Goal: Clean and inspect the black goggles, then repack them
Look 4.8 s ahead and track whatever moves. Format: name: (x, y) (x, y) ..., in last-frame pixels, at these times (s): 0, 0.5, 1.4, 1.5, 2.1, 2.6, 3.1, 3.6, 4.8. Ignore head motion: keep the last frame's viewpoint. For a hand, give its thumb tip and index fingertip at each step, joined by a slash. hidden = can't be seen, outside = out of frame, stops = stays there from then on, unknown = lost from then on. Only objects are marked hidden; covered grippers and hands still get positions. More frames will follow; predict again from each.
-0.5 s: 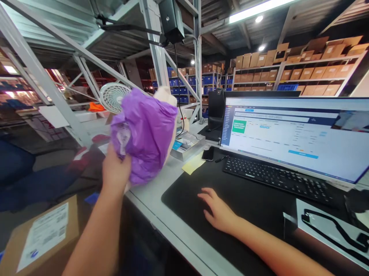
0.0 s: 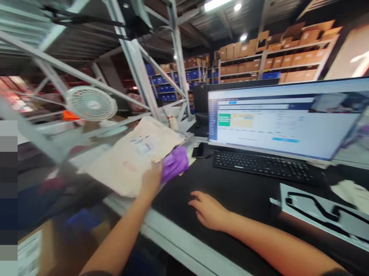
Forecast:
cream cloth bag: (133, 157) (146, 146) (141, 156) stops
purple plastic mailer: (173, 164) (174, 166) (170, 171) stops
silver box sleeve with goggles print: (323, 216) (323, 216) (303, 187) (310, 186) (249, 193) (254, 195) (253, 189) (262, 196) (230, 191)
silver inner box tray: hidden hidden hidden hidden hidden hidden (309, 206) (319, 216) (306, 207)
left hand: (154, 172)/(159, 160) (166, 172)/(164, 162) (246, 230)/(243, 178) (252, 231)/(240, 172) (234, 198)/(230, 173) (229, 197)/(233, 173) (229, 195)/(240, 190) (241, 208)/(224, 166) (207, 204)/(205, 172)
right hand: (198, 213)/(188, 205) (198, 211)/(196, 200) (316, 212)/(313, 156) (313, 214)/(336, 154) (296, 212)/(288, 189) (295, 193)/(296, 200) (330, 197)/(303, 199) (304, 232)/(315, 188) (329, 230)/(320, 189)

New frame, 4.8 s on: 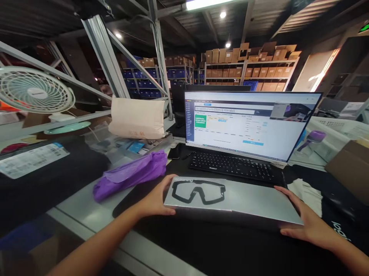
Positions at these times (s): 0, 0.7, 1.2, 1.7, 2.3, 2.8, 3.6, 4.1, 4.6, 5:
silver box sleeve with goggles print: (199, 195) (184, 184) (183, 177) (170, 167) (165, 169) stops
silver inner box tray: (266, 207) (257, 200) (255, 223) (236, 252) (236, 252) (230, 229) (226, 228) stops
white and purple leaflet packet with tag: hidden hidden hidden (236, 192) (236, 192) (234, 191) (251, 173) (224, 217) (232, 233) (233, 235)
left hand: (173, 212)/(176, 177) (174, 204)/(172, 157) (173, 191)/(177, 150) (173, 166)/(176, 146) (209, 247)/(202, 245) (207, 242)/(203, 241) (206, 244)/(200, 243) stops
right hand: (283, 227)/(278, 189) (268, 214)/(274, 186) (280, 247)/(286, 228) outside (292, 272)/(271, 264) (238, 210)/(231, 185) (249, 175)/(251, 164) (221, 223)/(220, 213) (229, 234)/(224, 217) (243, 216)/(233, 208)

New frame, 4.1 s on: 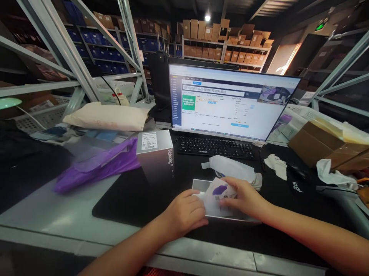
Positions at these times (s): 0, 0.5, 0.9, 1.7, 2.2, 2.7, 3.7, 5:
silver inner box tray: (225, 202) (223, 202) (225, 202) (222, 202) (223, 200) (227, 197) (220, 150) (218, 158)
white and purple leaflet packet with tag: (218, 193) (224, 204) (224, 206) (223, 212) (223, 212) (223, 212) (198, 160) hidden
translucent white packet with gray cloth: (234, 169) (234, 169) (234, 169) (226, 167) (248, 151) (245, 154) (245, 167) (245, 167)
black zippered goggles case: hidden hidden hidden (223, 177) (223, 177) (223, 177) (229, 181) (210, 186)
left hand: (208, 220)/(202, 219) (208, 220)/(202, 219) (208, 219)/(201, 220) (208, 220)/(199, 226) (206, 216)/(199, 222) (206, 214)/(201, 217) (208, 169)/(207, 169) (210, 208)/(206, 173)
right hand: (220, 199)/(217, 190) (228, 206)/(221, 193) (237, 189)/(227, 184) (237, 178)/(231, 161) (251, 149)/(251, 144) (251, 147)/(242, 145) (252, 195)/(240, 170) unknown

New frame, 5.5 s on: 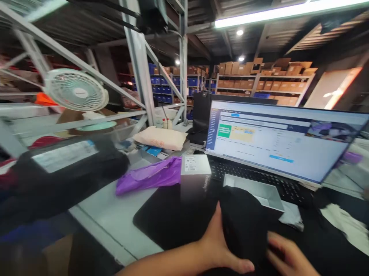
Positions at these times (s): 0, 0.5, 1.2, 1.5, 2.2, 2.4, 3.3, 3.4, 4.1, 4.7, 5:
black zippered goggles case: (243, 226) (256, 246) (266, 217) (245, 198) (252, 214) (250, 225) (249, 259) (249, 257) (250, 255) (247, 256) (251, 256)
black goggles: hidden hidden hidden hidden (261, 220) (254, 227) (249, 256) (250, 254) (253, 248) (256, 252) (263, 247)
light gray cleaning cloth: hidden hidden hidden hidden (259, 208) (258, 222) hidden hidden hidden (256, 250) (262, 250)
left hand: (251, 275)/(230, 202) (239, 265)/(255, 214) (265, 223)/(253, 188) (238, 176)/(246, 178) (254, 234)/(248, 210) (262, 272)/(254, 229) outside/(268, 259) outside/(268, 258) outside/(268, 260) outside/(262, 252) outside/(252, 242)
right hand: (263, 251)/(257, 244) (281, 220)/(272, 216) (297, 269)/(282, 265) (258, 261)/(246, 256) (287, 234)/(275, 205) (266, 253)/(264, 221) outside/(253, 241) outside/(254, 241) (270, 273)/(253, 221) (268, 275)/(255, 222) (277, 275)/(260, 215)

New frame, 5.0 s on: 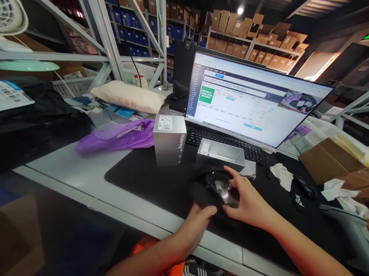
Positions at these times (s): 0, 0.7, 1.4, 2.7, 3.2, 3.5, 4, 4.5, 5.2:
black zippered goggles case: (212, 195) (225, 188) (225, 188) (225, 188) (225, 188) (225, 188) hidden hidden hidden
black goggles: (222, 189) (262, 162) (245, 156) (229, 146) (235, 157) (237, 170) (230, 164) (245, 166) (257, 155)
light gray cleaning cloth: (221, 191) (230, 190) (230, 190) (237, 181) (295, 175) (274, 172) (256, 169) (254, 168) (273, 170)
left hand: (216, 208)/(215, 186) (208, 207)/(207, 205) (248, 145)/(243, 154) (230, 129)/(226, 140) (237, 135)/(231, 146) (240, 146)/(237, 154) (236, 144)/(231, 154) (245, 154)/(235, 164) (234, 148)/(232, 144)
right hand: (228, 204)/(224, 168) (266, 167)/(270, 144) (251, 180)/(276, 146) (252, 171)/(248, 178) (294, 161)/(295, 175) (288, 155)/(288, 165) (276, 164)/(263, 168) (258, 174)/(257, 168) (264, 171)/(273, 169)

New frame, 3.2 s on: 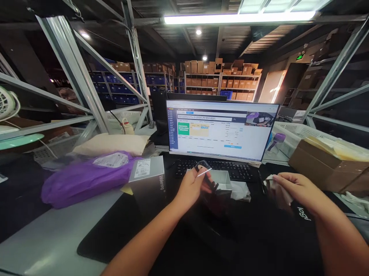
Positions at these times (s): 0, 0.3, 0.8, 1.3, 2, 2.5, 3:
black goggles: (213, 188) (215, 204) (212, 196) (223, 196) (234, 181) (230, 180) (225, 186)
light gray cleaning cloth: (280, 190) (263, 190) (231, 199) (230, 198) (250, 193) (254, 187) (232, 193)
left hand: (208, 166)/(209, 177) (212, 177)/(215, 185) (212, 174)/(211, 185) (222, 183)/(218, 194) (211, 179)/(210, 174) (203, 173)/(203, 165) (216, 194)/(223, 175)
right hand: (272, 175)/(281, 190) (268, 169)/(272, 179) (245, 191)/(237, 196) (231, 205)/(233, 197) (241, 197)/(251, 193) (244, 190)/(256, 187) (227, 204)/(237, 208)

